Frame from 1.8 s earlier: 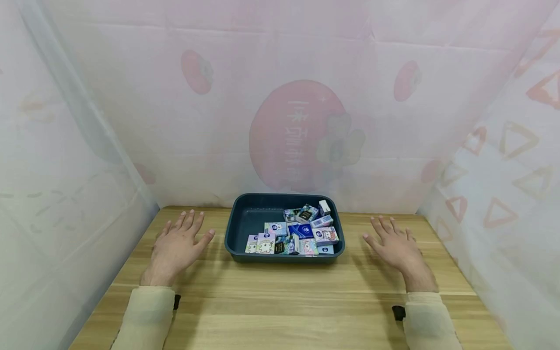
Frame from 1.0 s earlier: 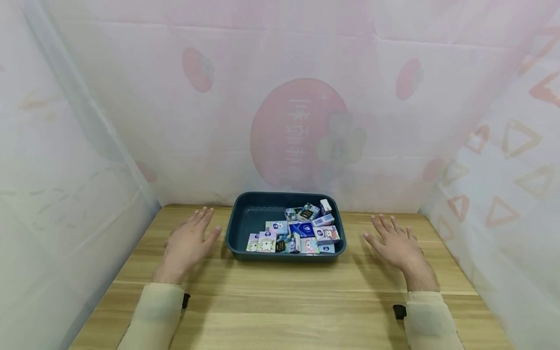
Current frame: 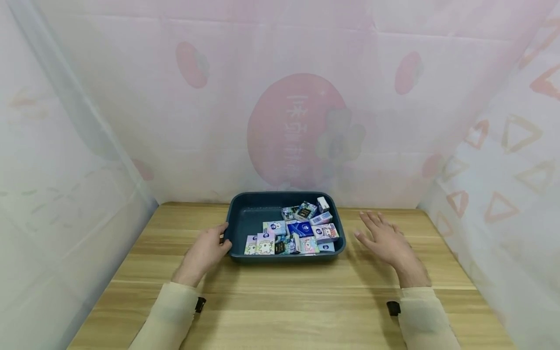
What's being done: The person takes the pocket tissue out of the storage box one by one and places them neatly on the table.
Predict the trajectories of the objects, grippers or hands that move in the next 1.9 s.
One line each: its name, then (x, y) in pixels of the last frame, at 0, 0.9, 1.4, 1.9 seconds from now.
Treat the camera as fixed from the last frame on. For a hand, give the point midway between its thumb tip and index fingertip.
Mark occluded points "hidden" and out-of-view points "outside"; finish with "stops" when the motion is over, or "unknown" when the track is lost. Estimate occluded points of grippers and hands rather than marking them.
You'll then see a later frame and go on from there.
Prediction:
left hand: (221, 232) (222, 225) stops
right hand: (349, 222) (333, 230) (333, 229) (310, 230)

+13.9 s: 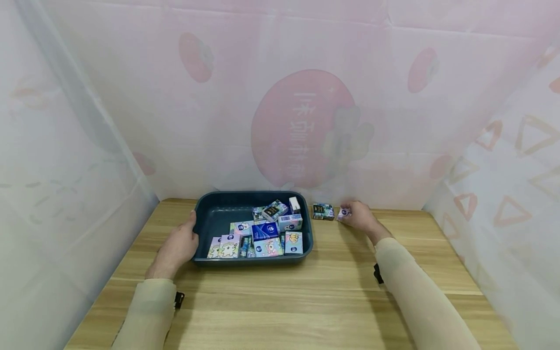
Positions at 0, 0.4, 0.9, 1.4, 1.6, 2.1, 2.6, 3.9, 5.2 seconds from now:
right hand: (333, 211) (339, 215) (339, 215) (337, 213) (336, 213) (327, 203) (312, 202) (267, 229) (257, 229)

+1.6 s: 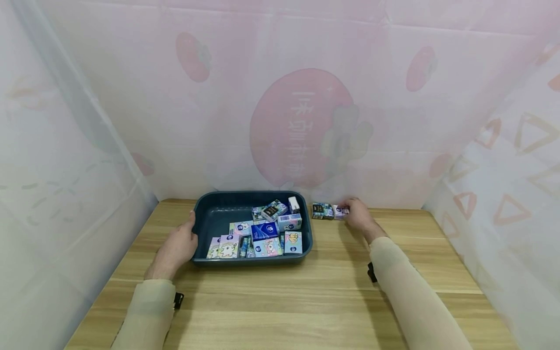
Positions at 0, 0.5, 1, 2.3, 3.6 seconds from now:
right hand: (335, 212) (327, 203) (311, 202) (266, 229) (256, 229)

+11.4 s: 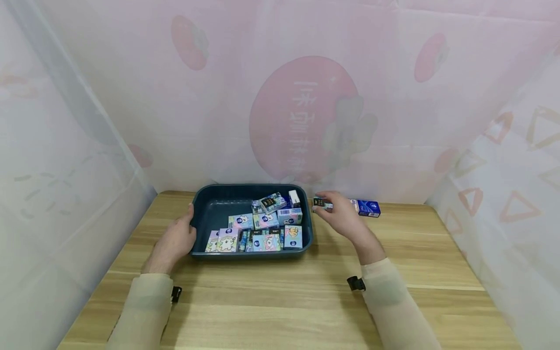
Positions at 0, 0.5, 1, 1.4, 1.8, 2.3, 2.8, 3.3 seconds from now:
light blue cartoon tissue pack: (266, 243) (266, 243) (266, 243) (266, 243) (265, 243) (265, 243) (267, 242) (273, 231)
right hand: (307, 201) (287, 212) (273, 226) (263, 235) (261, 239) (262, 238) (263, 233) (269, 222)

